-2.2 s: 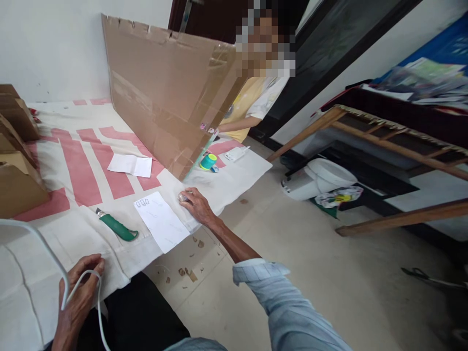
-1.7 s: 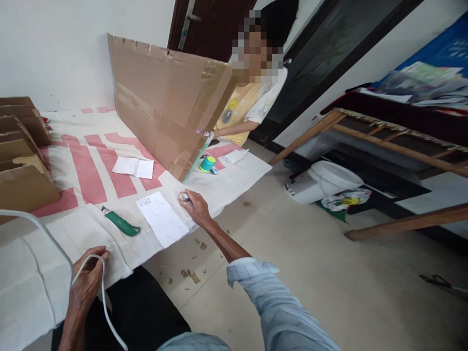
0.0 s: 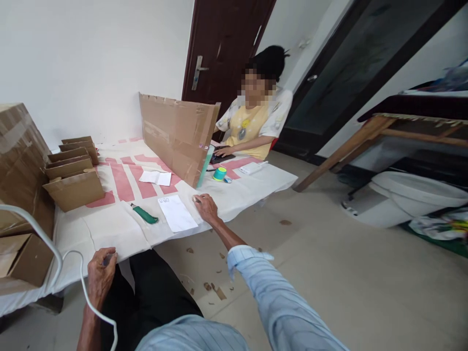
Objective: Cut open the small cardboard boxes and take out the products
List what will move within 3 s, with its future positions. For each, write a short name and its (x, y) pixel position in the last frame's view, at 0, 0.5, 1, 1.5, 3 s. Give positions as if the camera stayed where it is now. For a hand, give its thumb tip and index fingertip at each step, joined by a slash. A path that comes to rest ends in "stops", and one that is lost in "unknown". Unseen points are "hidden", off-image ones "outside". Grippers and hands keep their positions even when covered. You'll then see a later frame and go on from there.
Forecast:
left hand: (115, 254)/(115, 253) (110, 264)/(112, 262) (113, 266)/(117, 264) (113, 266)/(117, 265) (115, 272)/(118, 270)
right hand: (196, 202)/(193, 199) (200, 202)/(197, 199) (151, 226)/(148, 221) stops

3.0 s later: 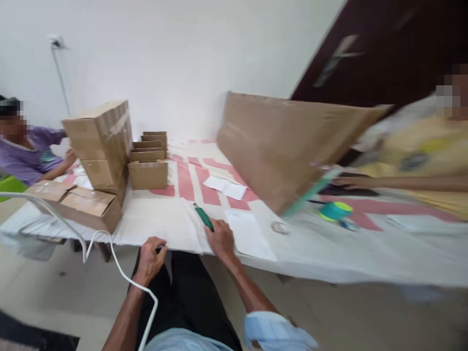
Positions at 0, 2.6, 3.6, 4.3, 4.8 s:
small cardboard box: (92, 209) (173, 221) (173, 223) (173, 214) (173, 214)
left hand: (162, 247)/(165, 248) (163, 246)/(147, 215) (180, 245)/(167, 209) (164, 231)/(151, 204) (164, 229)/(153, 202)

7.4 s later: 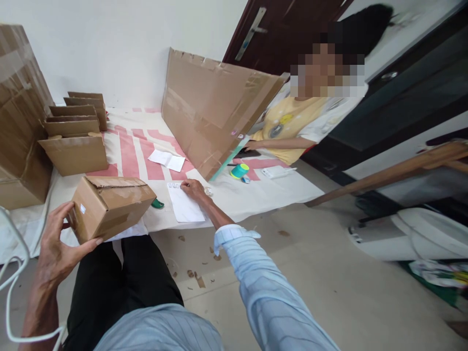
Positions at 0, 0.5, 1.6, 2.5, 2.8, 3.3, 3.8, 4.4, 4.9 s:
small cardboard box: (111, 207) (111, 206) (111, 208) (111, 215) (98, 221) (83, 231) (96, 227) (97, 232) (97, 235)
green utility knife: (157, 204) (157, 204) (157, 204) (157, 204) (157, 204) (157, 204) (157, 204) (144, 200) (149, 193)
left hand: (97, 234)/(76, 201) (98, 233)/(77, 201) (98, 234)/(76, 203) (97, 244)/(77, 211) (77, 248)/(54, 214) (49, 258)/(49, 224) (73, 254)/(49, 221) (73, 257)/(57, 226) (77, 262)/(59, 227)
right hand: (182, 187)/(181, 188) (183, 187)/(181, 188) (184, 186)/(181, 188) (183, 193)/(179, 190) (152, 203)/(148, 200) (121, 219)/(113, 212) (131, 211)/(128, 203) (140, 204)/(140, 201) (153, 197)/(152, 198)

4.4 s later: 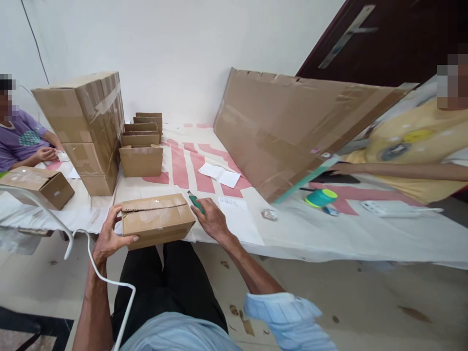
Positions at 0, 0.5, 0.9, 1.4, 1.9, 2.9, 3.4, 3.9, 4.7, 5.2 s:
green utility knife: (197, 204) (201, 198) (164, 210) (151, 208) (170, 210) (197, 211) stops
left hand: (137, 235)/(128, 208) (140, 239)/(130, 209) (144, 241)/(133, 210) (143, 240)/(133, 210) (137, 235)/(125, 204) (115, 216)/(121, 197) (135, 234)/(121, 198) (136, 235)/(122, 199) (135, 238)/(124, 201) (136, 244)/(121, 203)
right hand: (193, 207)/(191, 204) (205, 204)/(203, 204) (170, 208)/(166, 210) (152, 209)/(163, 208) unknown

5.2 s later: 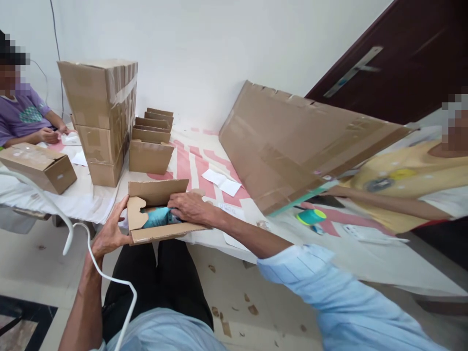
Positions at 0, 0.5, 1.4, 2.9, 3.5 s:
small cardboard box: (161, 212) (163, 182) (180, 181) stops
blue snack packet: (161, 216) (221, 168) (187, 217) (173, 226) (173, 227)
left hand: (140, 236)/(128, 193) (149, 196)/(137, 166) (164, 214)/(152, 194) (157, 231)/(152, 222) (157, 233)/(147, 228)
right hand: (172, 208)/(174, 212) (233, 165)/(230, 167) (196, 214)/(190, 209) (184, 223)/(177, 219) (185, 223)/(178, 221)

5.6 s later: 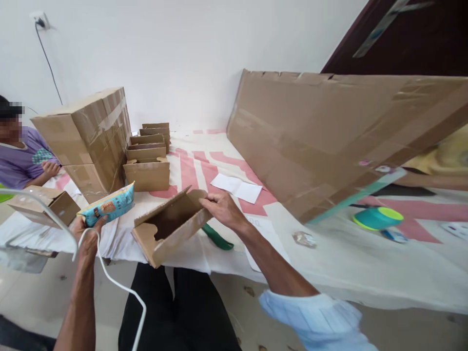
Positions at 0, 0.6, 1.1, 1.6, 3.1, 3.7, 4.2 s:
small cardboard box: (172, 226) (176, 233) (159, 203) (143, 194) (151, 158) (148, 161) (148, 161)
open cardboard box: (148, 174) (148, 174) (148, 174) (148, 174) (152, 140) (147, 141) (147, 141)
open cardboard box: (147, 145) (147, 145) (147, 145) (147, 145) (152, 127) (146, 130) (146, 130)
open cardboard box: (156, 132) (156, 132) (156, 132) (156, 132) (168, 123) (160, 126) (160, 126)
right hand: (198, 200)/(207, 209) (205, 212)/(223, 221) (188, 194)/(202, 200) unknown

